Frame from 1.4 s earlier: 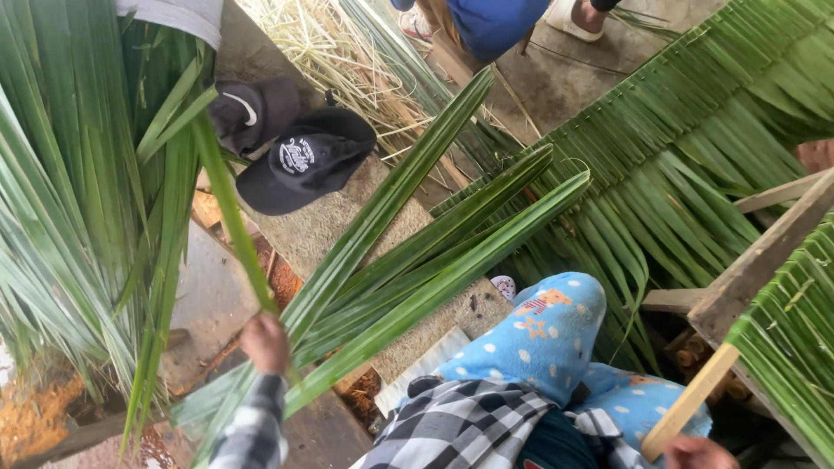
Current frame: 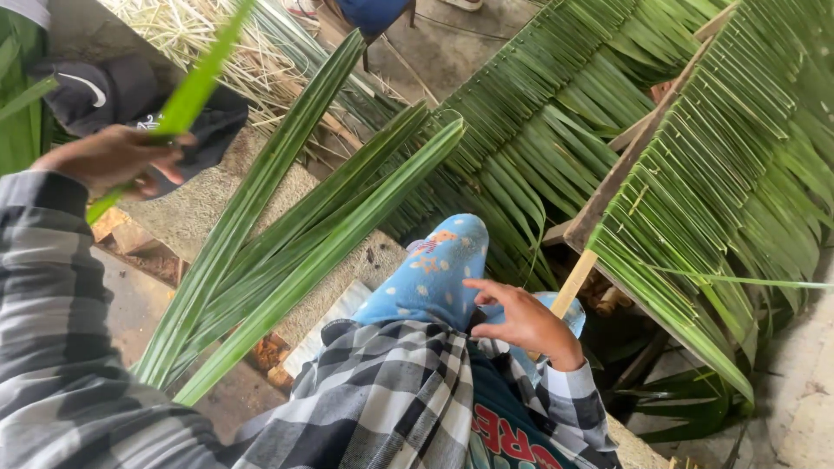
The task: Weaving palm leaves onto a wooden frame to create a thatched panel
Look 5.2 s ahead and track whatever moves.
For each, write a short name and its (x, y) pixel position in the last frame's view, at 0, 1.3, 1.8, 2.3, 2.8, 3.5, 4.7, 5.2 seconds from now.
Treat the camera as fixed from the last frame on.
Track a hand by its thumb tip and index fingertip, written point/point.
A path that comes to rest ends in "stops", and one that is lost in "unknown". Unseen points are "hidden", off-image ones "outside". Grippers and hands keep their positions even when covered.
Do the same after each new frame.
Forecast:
narrow green palm leaf: (180, 115) (330, 219) (329, 222) (357, 230) (386, 216) (399, 253) (473, 231) (522, 279)
broad green palm leaf: (319, 264) (319, 264) (341, 235) (397, 245) (424, 254) (422, 254) (496, 239) (545, 291)
left hand: (186, 151)/(198, 140) (333, 233)/(327, 229) (334, 234)/(330, 229) (372, 259)/(367, 257) (400, 226)/(394, 223) (412, 244)/(417, 236) (398, 249)/(393, 232) (430, 212)/(429, 169)
right hand: (472, 335)/(463, 281) (504, 316)/(500, 292) (502, 307)/(497, 288) (494, 241)/(489, 224) (478, 205)/(471, 195) (482, 210)/(478, 205) (644, 169)/(646, 162) (808, 386)/(795, 385)

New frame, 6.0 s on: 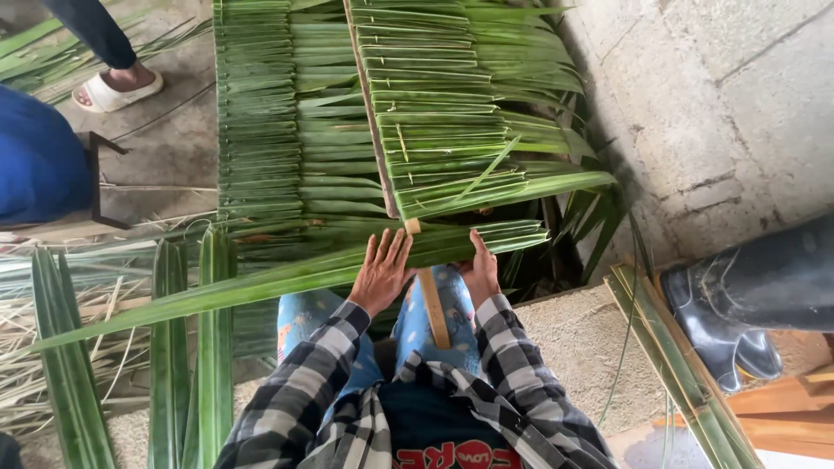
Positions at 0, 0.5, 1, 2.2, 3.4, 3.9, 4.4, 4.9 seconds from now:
narrow green palm leaf: (313, 275) (296, 261) (289, 268) (306, 272) (296, 275) (297, 276) (299, 277) (460, 235)
broad green palm leaf: (319, 278) (309, 262) (302, 267) (315, 274) (305, 278) (305, 279) (308, 279) (467, 236)
left hand: (419, 271)/(411, 237) (410, 257)/(413, 229) (414, 259)/(414, 229) (414, 259)/(417, 228) (398, 244)/(396, 241) (389, 244)/(390, 247) (417, 233)/(407, 248) (426, 227)/(410, 244)
right hand: (469, 228)/(472, 241) (464, 218)/(464, 231) (433, 215)/(433, 227) (436, 231)/(444, 233) (444, 233)/(450, 236) (436, 222)/(442, 229) stops

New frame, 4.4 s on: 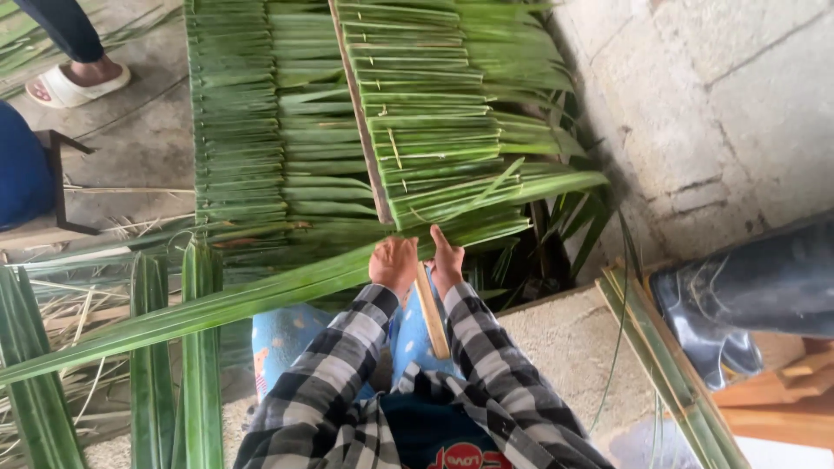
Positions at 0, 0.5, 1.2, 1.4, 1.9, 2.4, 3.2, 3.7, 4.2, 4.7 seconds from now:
narrow green palm leaf: (293, 287) (459, 239) (499, 228) (500, 230) (490, 239) (483, 247) (484, 244) (485, 237) (486, 235) (485, 228)
broad green palm leaf: (302, 288) (465, 240) (502, 231) (503, 233) (493, 241) (486, 249) (487, 246) (488, 239) (488, 238) (488, 230)
left hand: (417, 240)/(406, 255) (425, 233)/(407, 249) (434, 228)/(425, 231) (435, 231)/(424, 232) (419, 229)/(413, 231) (400, 231)/(405, 231) (404, 223)/(400, 223) (405, 221)/(399, 226) (401, 233)/(407, 238) (403, 230)/(408, 241)
right hand: (432, 229)/(437, 234) (435, 231)/(440, 235) (488, 211)/(469, 239) (496, 209)/(479, 232) (483, 224)/(490, 244) (482, 231)/(488, 253) (480, 229)/(485, 249) (484, 225)/(488, 244) (483, 217)/(488, 239) (484, 208)/(492, 232)

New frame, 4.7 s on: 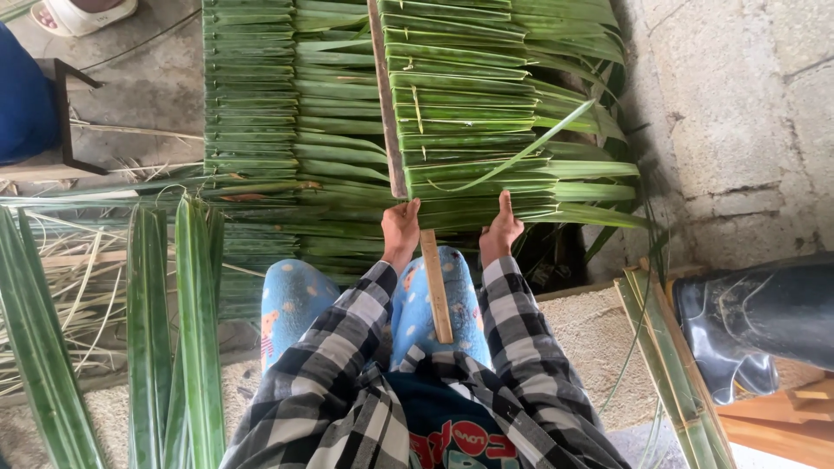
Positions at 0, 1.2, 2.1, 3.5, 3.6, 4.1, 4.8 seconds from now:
thin green stitching strip: (532, 147) (532, 147) (532, 147) (444, 195) (449, 181) (451, 165) (451, 165)
left hand: (414, 202)/(419, 214) (427, 192)/(416, 206) (510, 104)/(528, 100) (429, 190)/(429, 190) (432, 191)/(429, 192) (414, 195)/(418, 197) (389, 214)/(405, 205)
right hand: (504, 188)/(508, 213) (450, 193)/(451, 203) (449, 190)/(455, 202) (450, 186)/(453, 201) (452, 186)/(453, 200) (453, 180)/(456, 189) (446, 173)/(449, 184)

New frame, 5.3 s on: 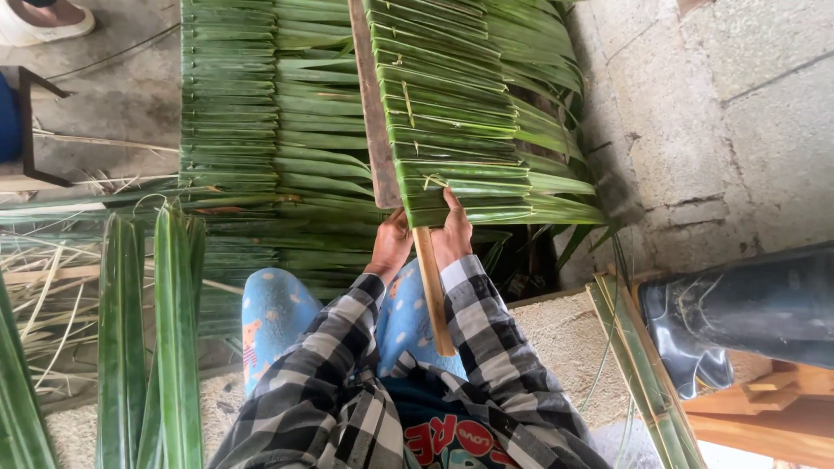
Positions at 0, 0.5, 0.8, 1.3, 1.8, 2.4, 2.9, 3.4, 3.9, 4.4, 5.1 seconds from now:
thin green stitching strip: (430, 181) (431, 181) (431, 180) (420, 193) (424, 197) (421, 198) (428, 245) (433, 263) (442, 272) (450, 275) (436, 209)
left hand: (418, 215)/(419, 218) (416, 217)/(417, 226) (419, 215)/(420, 220) (406, 212)/(407, 215) (436, 214)/(441, 217) (438, 209)/(445, 211) (481, 300)/(481, 298) (488, 350)/(485, 352) (505, 357)/(503, 354) (473, 359)/(465, 315) (388, 354)/(394, 328)
right hand: (439, 182)/(443, 194) (440, 183)/(442, 193) (439, 180)/(441, 192) (435, 192)/(438, 204) (427, 200)/(429, 211) (435, 220)/(441, 183) (440, 214)/(427, 186) (442, 209)/(427, 184) (444, 211)/(429, 181) (442, 273)/(464, 244) (418, 297)/(427, 271)

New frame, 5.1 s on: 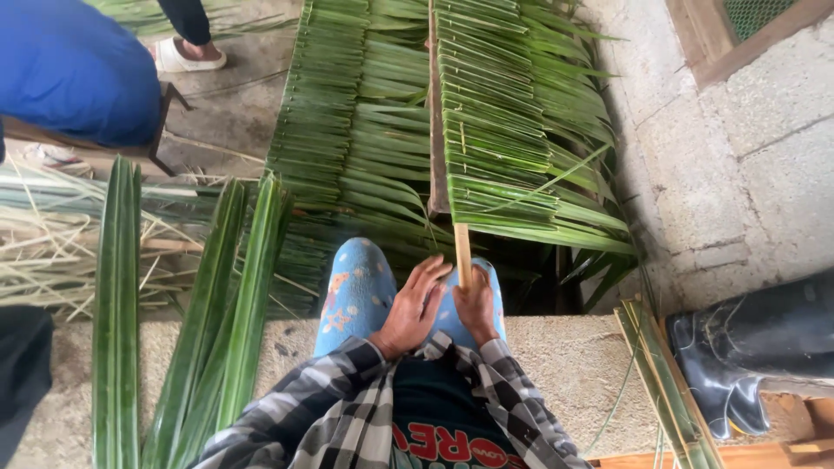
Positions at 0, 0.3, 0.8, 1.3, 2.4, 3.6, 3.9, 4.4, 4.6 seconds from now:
long green palm leaf: (248, 319) (248, 319) (248, 319) (248, 319) (240, 341) (305, 381) (288, 417) (287, 392) (310, 376)
thatched palm panel on a wooden stick: (506, 117) (497, 97) (488, 108) (490, 123) stops
left hand: (442, 288)/(451, 266) (394, 290)/(401, 286) (384, 283)/(390, 280) (367, 287)/(372, 274) (254, 329)/(226, 325) (331, 348)/(311, 331) (199, 376)/(184, 367) outside outside
right hand: (457, 288)/(468, 266) (455, 271)/(461, 251) (439, 275)/(454, 254) (454, 270)/(463, 261) (492, 268)/(472, 257) (333, 291)/(318, 285) (332, 292)/(319, 286) (320, 280)/(307, 278) (325, 279)/(311, 277)

